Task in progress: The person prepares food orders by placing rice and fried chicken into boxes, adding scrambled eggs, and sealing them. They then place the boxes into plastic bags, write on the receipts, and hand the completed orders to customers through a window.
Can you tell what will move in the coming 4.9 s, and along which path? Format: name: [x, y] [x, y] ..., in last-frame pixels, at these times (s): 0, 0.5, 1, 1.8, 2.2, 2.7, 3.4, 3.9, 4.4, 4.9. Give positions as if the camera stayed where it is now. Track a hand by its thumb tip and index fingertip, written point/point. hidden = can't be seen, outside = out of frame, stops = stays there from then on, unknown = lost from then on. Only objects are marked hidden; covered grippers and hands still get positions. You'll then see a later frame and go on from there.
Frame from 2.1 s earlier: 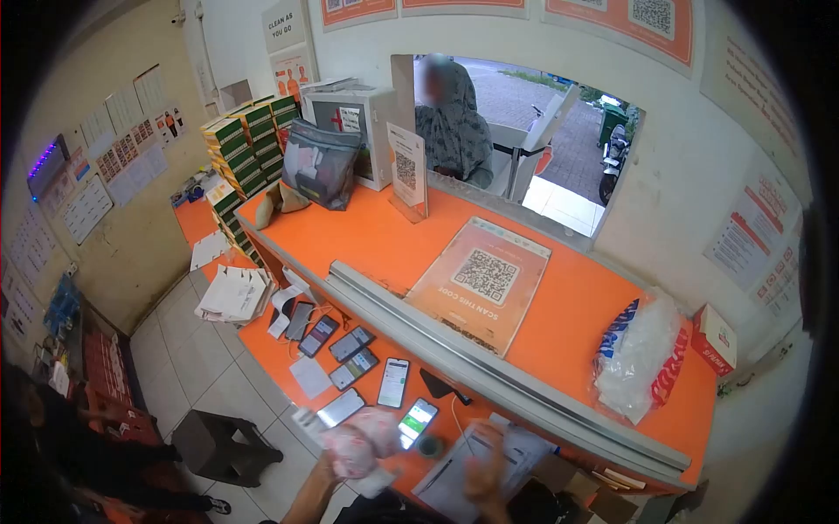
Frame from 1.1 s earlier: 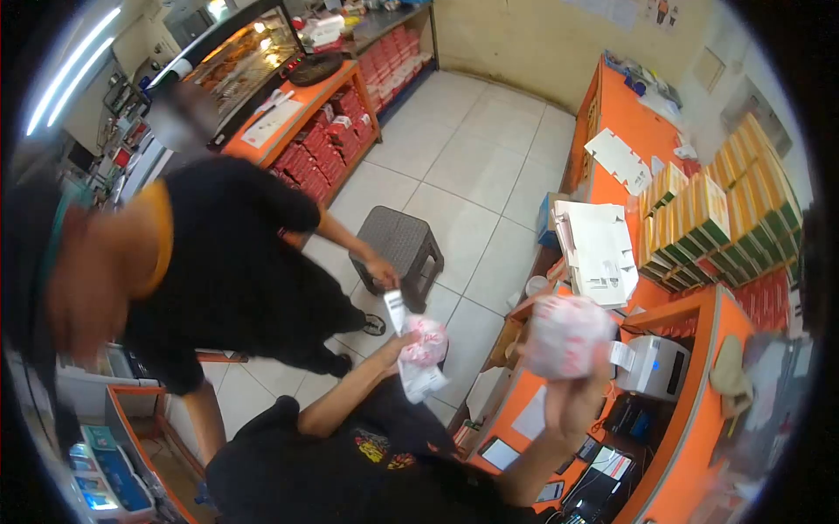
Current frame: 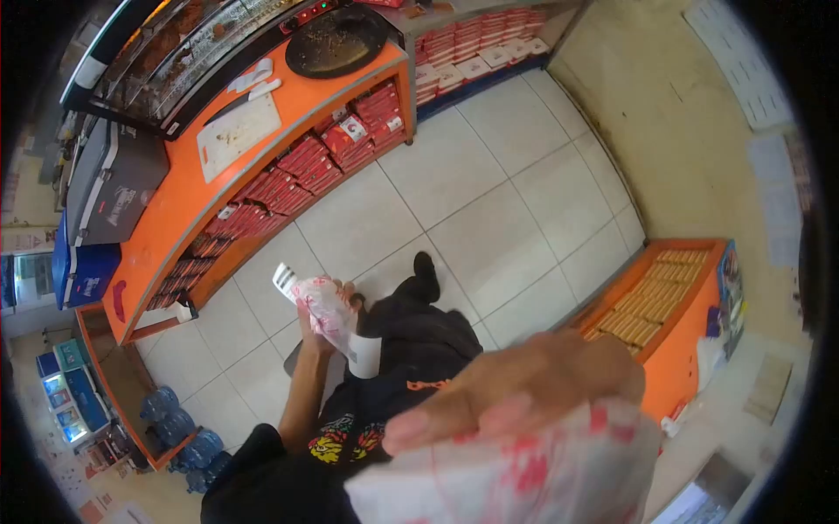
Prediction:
paper-wrapped rice portion: [511, 474] [440, 14] outside outside stops
paper-wrapped rice portion: [323, 305] [297, 89] [279, 44] outside outside outside hidden hidden hidden hidden
long printed order receipt: [351, 346] [331, 101] [304, 44] outside outside outside outside [464, 39] outside [340, 59]
left hand: [291, 300]/[327, 278] [278, 84]/[296, 85] [265, 41]/[275, 47] outside outside outside outside [460, 27]/[437, 35] outside [343, 44]/[330, 54]
right hand: [600, 500]/[494, 373] outside outside outside outside outside outside [503, 12]/[499, 18] [448, 29]/[445, 30] [384, 44]/[380, 46]

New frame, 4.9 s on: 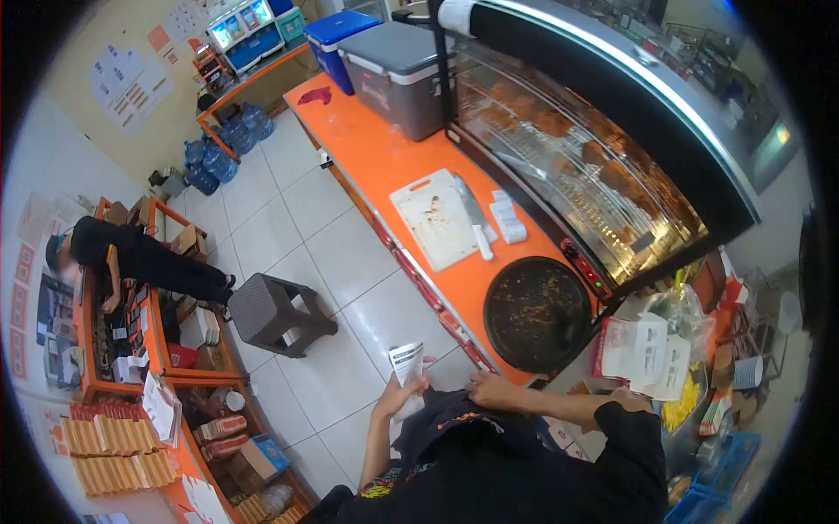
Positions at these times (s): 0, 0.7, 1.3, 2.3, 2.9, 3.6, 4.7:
long printed order receipt: [408, 373] [318, 249] [407, 210] [460, 306] outside outside [429, 469]
left hand: [426, 376]/[430, 357] [330, 258]/[337, 245] [425, 227]/[425, 220] [476, 325]/[469, 331] [307, 499]/[303, 511] outside [428, 475]/[438, 465]
right hand: [478, 396]/[479, 390] [357, 250]/[361, 253] [467, 233]/[481, 239] [497, 382]/[503, 355] [354, 480]/[376, 485] outside [436, 438]/[444, 414]

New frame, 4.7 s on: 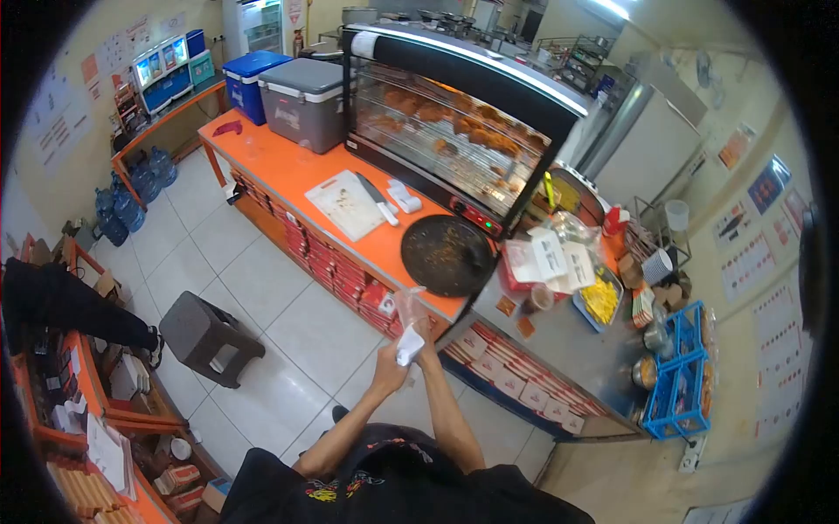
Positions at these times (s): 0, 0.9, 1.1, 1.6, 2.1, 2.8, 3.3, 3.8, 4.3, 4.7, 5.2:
long printed order receipt: [409, 345] [347, 146] [343, 140] [310, 106] [306, 94] [321, 98] [330, 107] [329, 108] [317, 106] [305, 112] [258, 215]
sliding glass warmer door: [400, 124] [400, 124] [400, 124] [381, 110] [416, 124] [451, 139] stops
left hand: [409, 352]/[415, 336] [340, 152]/[339, 141] [335, 139]/[339, 132] [310, 99]/[327, 101] [306, 88]/[322, 89] [320, 90]/[337, 93] [328, 88]/[345, 91] [327, 92]/[343, 91] [315, 91]/[331, 89] [304, 97]/[317, 99] [253, 214]/[253, 219]
right hand: [404, 306]/[402, 292] [341, 129]/[356, 121] [361, 119]/[368, 121] [354, 90]/[360, 86] [383, 105]/[383, 105] [368, 120]/[367, 128] [325, 130]/[326, 132] [325, 131]/[326, 133] [312, 129]/[313, 129] [316, 134]/[317, 135] [356, 93]/[361, 86]

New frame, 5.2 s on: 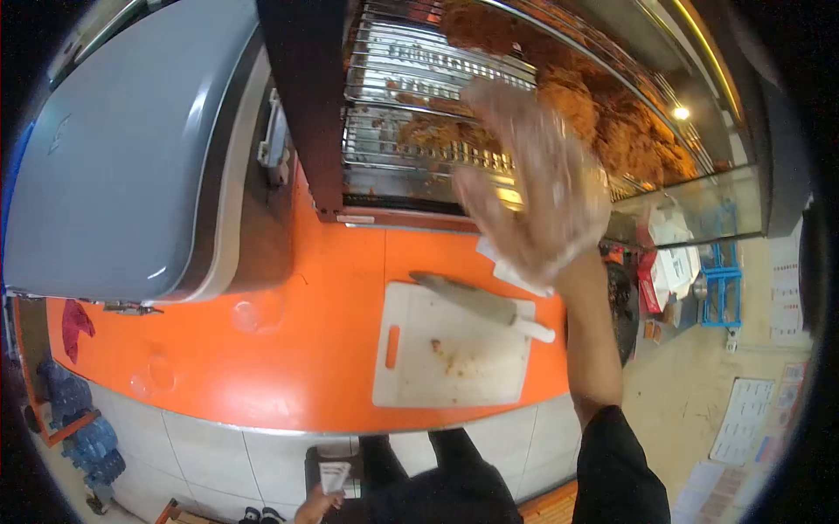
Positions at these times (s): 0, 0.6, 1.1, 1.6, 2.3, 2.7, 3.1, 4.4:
long printed order receipt: [334, 477] [295, 489] [287, 484] [281, 474] [290, 471] [279, 483] [267, 475] [295, 485]
left hand: [337, 489]/[341, 488] [322, 487]/[318, 480] [303, 483]/[301, 471] [306, 473]/[303, 458] [308, 489]/[304, 470] [293, 493]/[293, 488] [283, 490]/[281, 485] [321, 500]/[310, 477]
right hand: [473, 163]/[487, 96] outside [391, 8]/outside [445, 23]/outside [419, 0]/outside [415, 9]/[431, 3] [403, 25]/[416, 15] outside/[478, 4]

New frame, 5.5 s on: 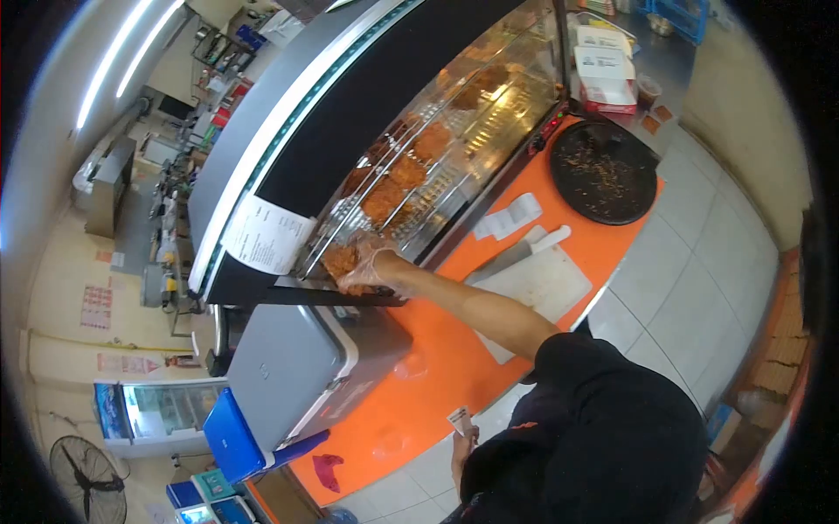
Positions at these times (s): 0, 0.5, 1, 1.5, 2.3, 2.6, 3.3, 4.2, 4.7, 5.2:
long printed order receipt: [460, 422] [554, 405] hidden hidden [585, 420] [579, 421] [561, 423] [620, 206] [620, 189] [618, 185]
fried chicken piece: [345, 265] [527, 309] [533, 303] [340, 247] [392, 216] [397, 197] [540, 255] [621, 63] [620, 46] [616, 65]
fried chicken piece: hidden hidden [406, 169] [406, 169] hidden hidden [522, 246] [619, 86] stops
left hand: [473, 425]/[466, 415] [554, 404]/[558, 403] [586, 375]/[590, 374] [589, 385]/[593, 384] [587, 409]/[592, 407] [584, 419]/[589, 417] [568, 419]/[571, 419] [636, 209]/[628, 209] [636, 190]/[625, 193] [633, 185]/[624, 186]
right hand: [344, 280]/[360, 249] [537, 305]/[528, 305] [543, 302]/[526, 296] [347, 265]/[343, 237] [402, 227]/[380, 189] [410, 214]/[395, 177] [544, 235]/[520, 229] [616, 60]/[615, 64] [613, 35]/[609, 45] [616, 55]/[614, 52]

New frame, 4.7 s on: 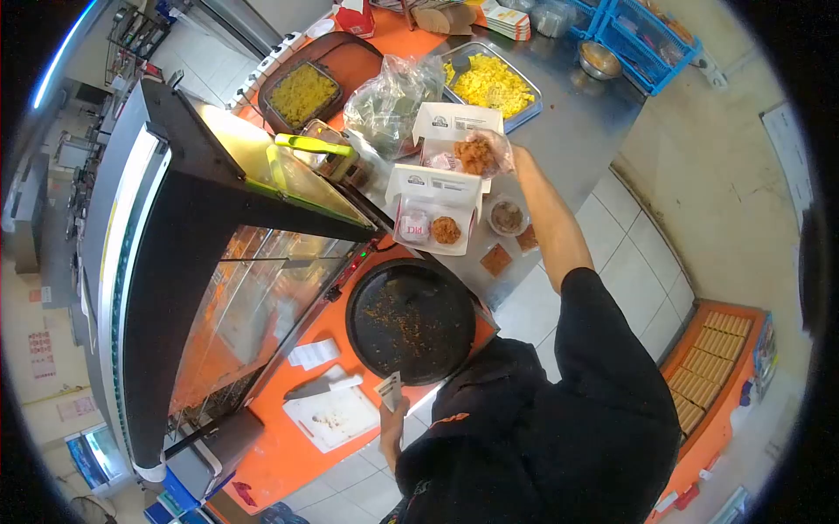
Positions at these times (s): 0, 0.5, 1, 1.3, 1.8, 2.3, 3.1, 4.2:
long printed order receipt: [389, 390] [386, 389] [396, 376] [391, 380] [389, 402] [398, 411] [367, 457] [348, 484]
fried chicken piece: [446, 231] [446, 231] [446, 231] [443, 231] [449, 216] [449, 216] [291, 426] [198, 430]
left hand: [405, 397]/[400, 387] [401, 394]/[398, 384] [410, 382]/[406, 371] [405, 385]/[400, 374] [404, 405]/[398, 396] [411, 414]/[404, 403] [373, 460]/[367, 449] [352, 483]/[350, 476]
right hand: [468, 135]/[458, 148] [447, 191]/[448, 183] [450, 214]/[440, 204] [449, 222]/[439, 206] [437, 181]/[442, 176] [446, 191]/[447, 184] [286, 410]/[284, 409] [200, 419]/[190, 416]

